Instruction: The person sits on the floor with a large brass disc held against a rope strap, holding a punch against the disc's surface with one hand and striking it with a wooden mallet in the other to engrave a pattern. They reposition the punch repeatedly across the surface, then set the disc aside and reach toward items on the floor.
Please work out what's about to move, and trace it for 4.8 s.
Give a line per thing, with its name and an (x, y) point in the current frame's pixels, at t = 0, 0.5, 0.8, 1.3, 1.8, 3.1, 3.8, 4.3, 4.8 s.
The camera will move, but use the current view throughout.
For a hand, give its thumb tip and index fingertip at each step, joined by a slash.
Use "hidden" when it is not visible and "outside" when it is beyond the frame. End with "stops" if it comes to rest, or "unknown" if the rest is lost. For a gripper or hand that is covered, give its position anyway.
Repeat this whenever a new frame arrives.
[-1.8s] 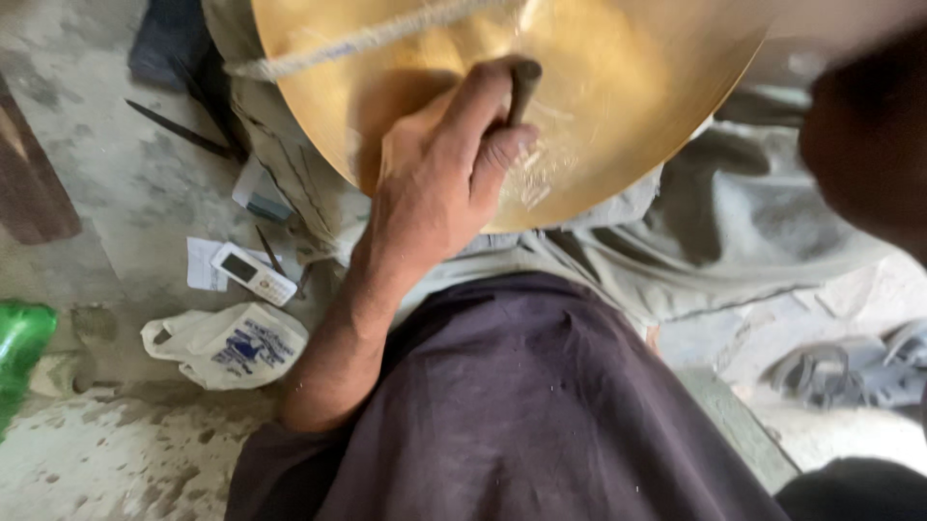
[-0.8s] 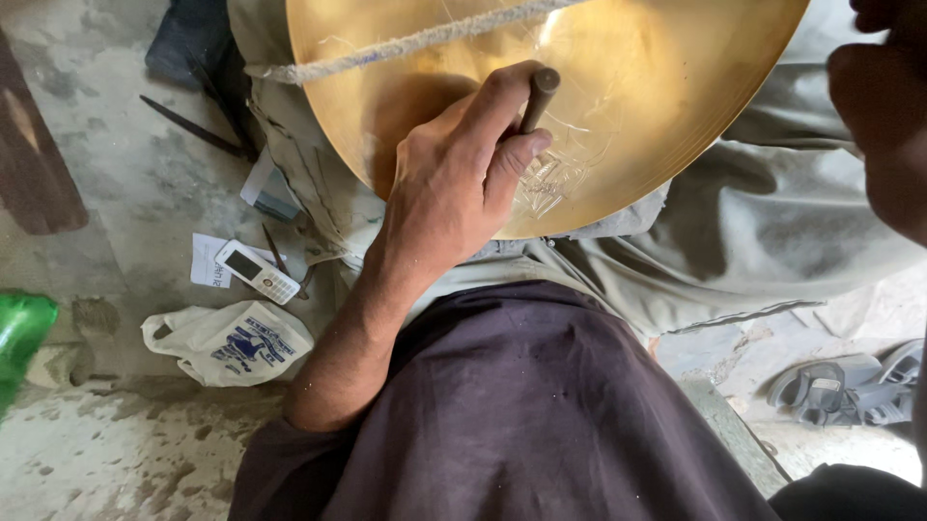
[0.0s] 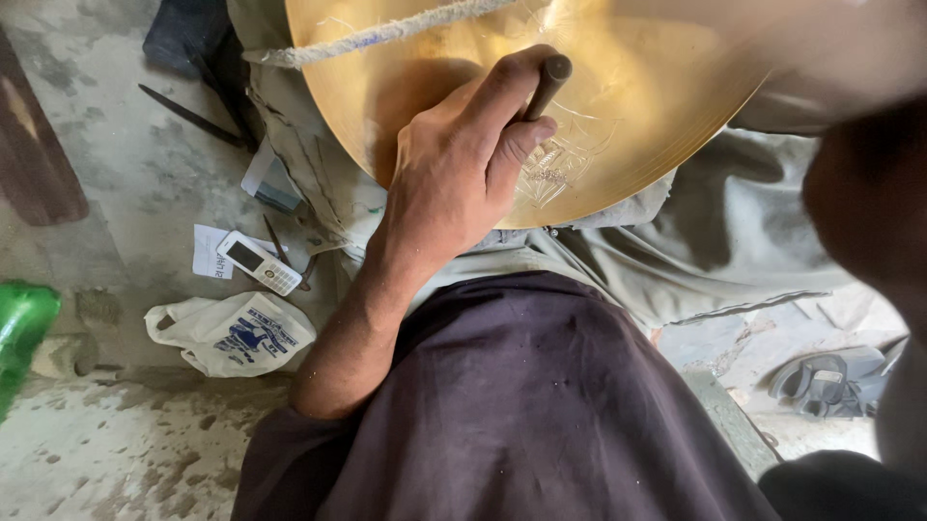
metal engraving punch: (545, 90) (115, 199) (181, 193) (281, 183) (370, 174) (280, 59) (500, 105) hidden hidden
wooden mallet stick: (811, 51) (855, 300) (825, 282) (916, 299) outside (921, 240) outside outside outside
large brass disc: (536, 65) (536, 65) (536, 65) (536, 65) (586, 15) outside stops
left hand: (548, 122)/(540, 66) (173, 204)/(126, 190) (350, 239)/(343, 240) (307, 214)/(280, 196) (399, 151)/(400, 156) (304, 65)/(281, 84) (552, 100)/(515, 89) (545, 113)/(525, 117) (556, 110)/(520, 127)
right hand: (798, 116)/(820, 94) (884, 257)/(871, 250) (896, 230)/(885, 221) outside (856, 123)/(897, 75) (908, 208)/(908, 200) (890, 166)/outside outside outside

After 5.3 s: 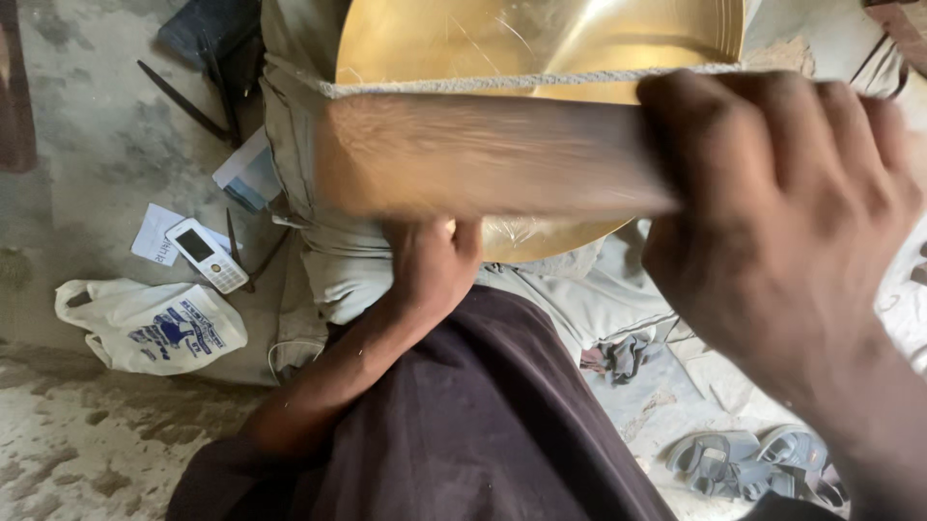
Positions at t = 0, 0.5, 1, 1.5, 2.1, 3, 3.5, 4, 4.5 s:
metal engraving punch: hidden (456, 173) hidden hidden hidden (476, 176) (522, 178) (516, 172) (308, 136)
wooden mallet stick: (608, 156) (622, 126) (531, 142) (603, 156) (566, 146) (749, 308) (753, 158) (731, 141) (838, 87)
left hand: (482, 188)/(484, 180) (493, 183)/(464, 179) (481, 212)/(473, 232) (486, 216)/(473, 226) (504, 199)/(472, 212) (512, 214)/(483, 177) (543, 212)/(519, 189) (537, 207)/(515, 184) (352, 156)/(324, 142)
right hand: (701, 157)/(684, 101) (728, 146)/(688, 82) (641, 138)/(610, 82) (614, 120)/(587, 76) (655, 93)/(600, 62) (697, 318)/(730, 309) (784, 195)/(799, 139) (755, 148)/(739, 82) (756, 193)/(793, 129)

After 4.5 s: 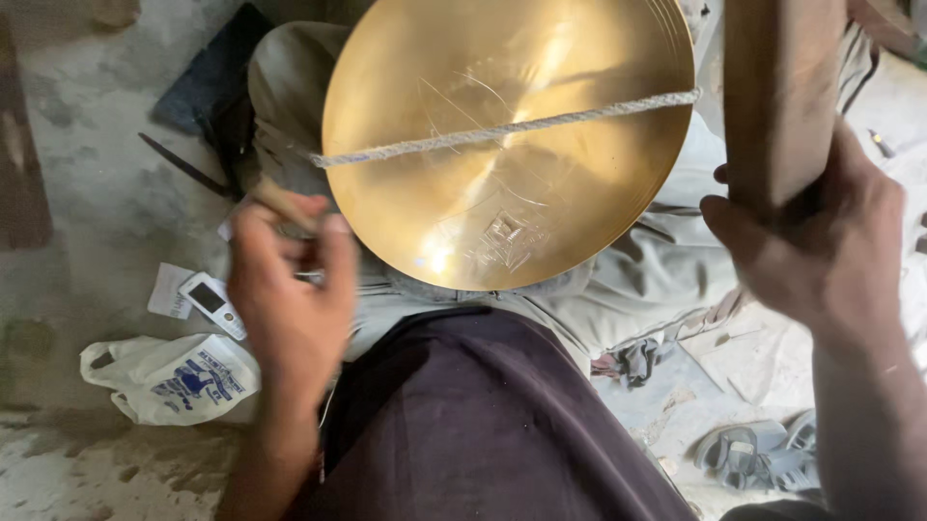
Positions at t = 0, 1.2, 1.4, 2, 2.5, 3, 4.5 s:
metal engraving punch: (290, 208) (339, 109) (478, 196) (506, 210) (504, 213) (503, 210) (503, 218)
wooden mallet stick: (782, 109) (748, 160) (761, 193) (664, 196) (684, 215) (678, 192) (675, 221)
large brass disc: (507, 136) (527, 143) stops
left hand: (334, 220)/(305, 212) (400, 148)/(374, 123) (506, 223)/(487, 210) (515, 238)/(499, 209) (516, 237)/(500, 208) (514, 236)/(498, 209) (514, 233)/(509, 187)
right hand: (721, 212)/(747, 149) (684, 222)/(720, 187) (685, 250)/(737, 209) (661, 227)/(683, 156) (673, 206)/(681, 179) (681, 216)/(698, 160) (685, 232)/(671, 178)

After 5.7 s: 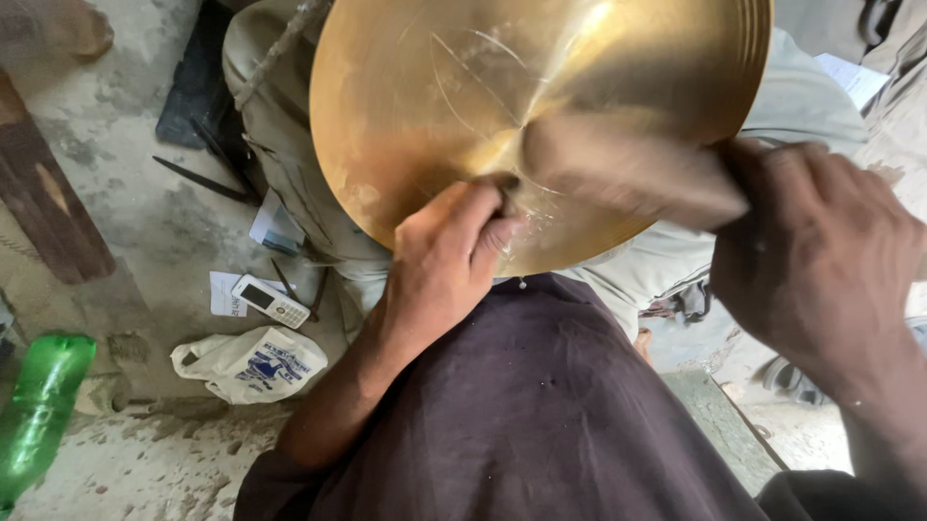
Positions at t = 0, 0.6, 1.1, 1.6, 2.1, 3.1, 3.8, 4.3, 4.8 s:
wooden mallet stick: (710, 188) (697, 148) (690, 175) (705, 159) (709, 179) (728, 111) (690, 169) (706, 199) (773, 149)
left hand: (521, 216)/(509, 184) (516, 221)/(499, 186) (516, 218)/(496, 192) (516, 215)/(498, 189) (521, 215)/(496, 199) (517, 211)/(500, 182) (517, 211)/(507, 179) (520, 216)/(504, 187) (519, 211)/(502, 178)
right hand: (742, 195)/(744, 151) (708, 170)/(720, 86) (710, 183)/(708, 114) (703, 175)/(724, 105) (713, 169)/(715, 121) (711, 192)/(699, 137) (711, 190)/(714, 151) (711, 196)/(713, 157) (728, 192)/(779, 121)

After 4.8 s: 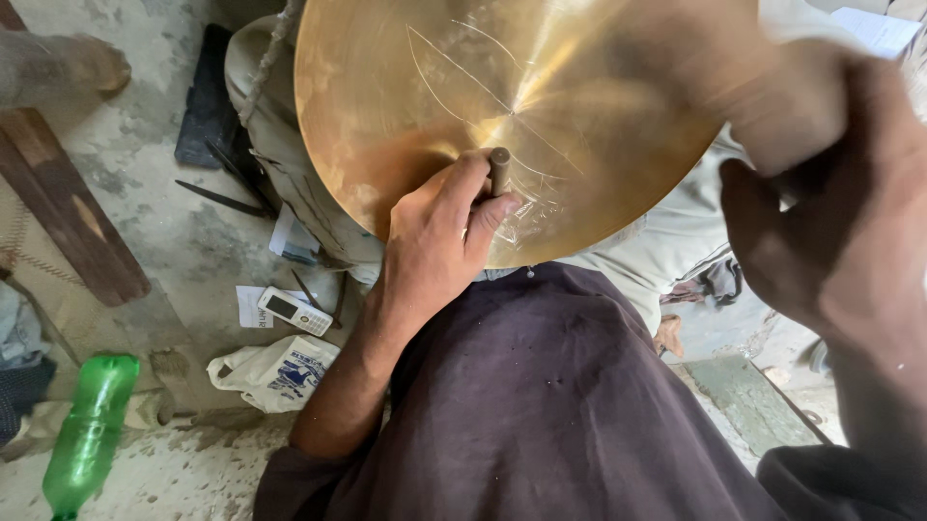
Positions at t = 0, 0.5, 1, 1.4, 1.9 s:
metal engraving punch: (498, 174) (496, 177) (497, 176) (496, 176) (541, 330)
wooden mallet stick: (768, 101) (691, 138) (695, 128) (696, 138) (862, 242)
left hand: (516, 196)/(495, 164) (515, 194)/(492, 170) (509, 195)/(494, 161) (509, 200)/(492, 170) (538, 350)/(540, 322)
right hand: (725, 153)/(770, 71) (712, 145)/(710, 104) (708, 141)/(712, 84) (727, 158)/(701, 121) (782, 281)/(823, 256)

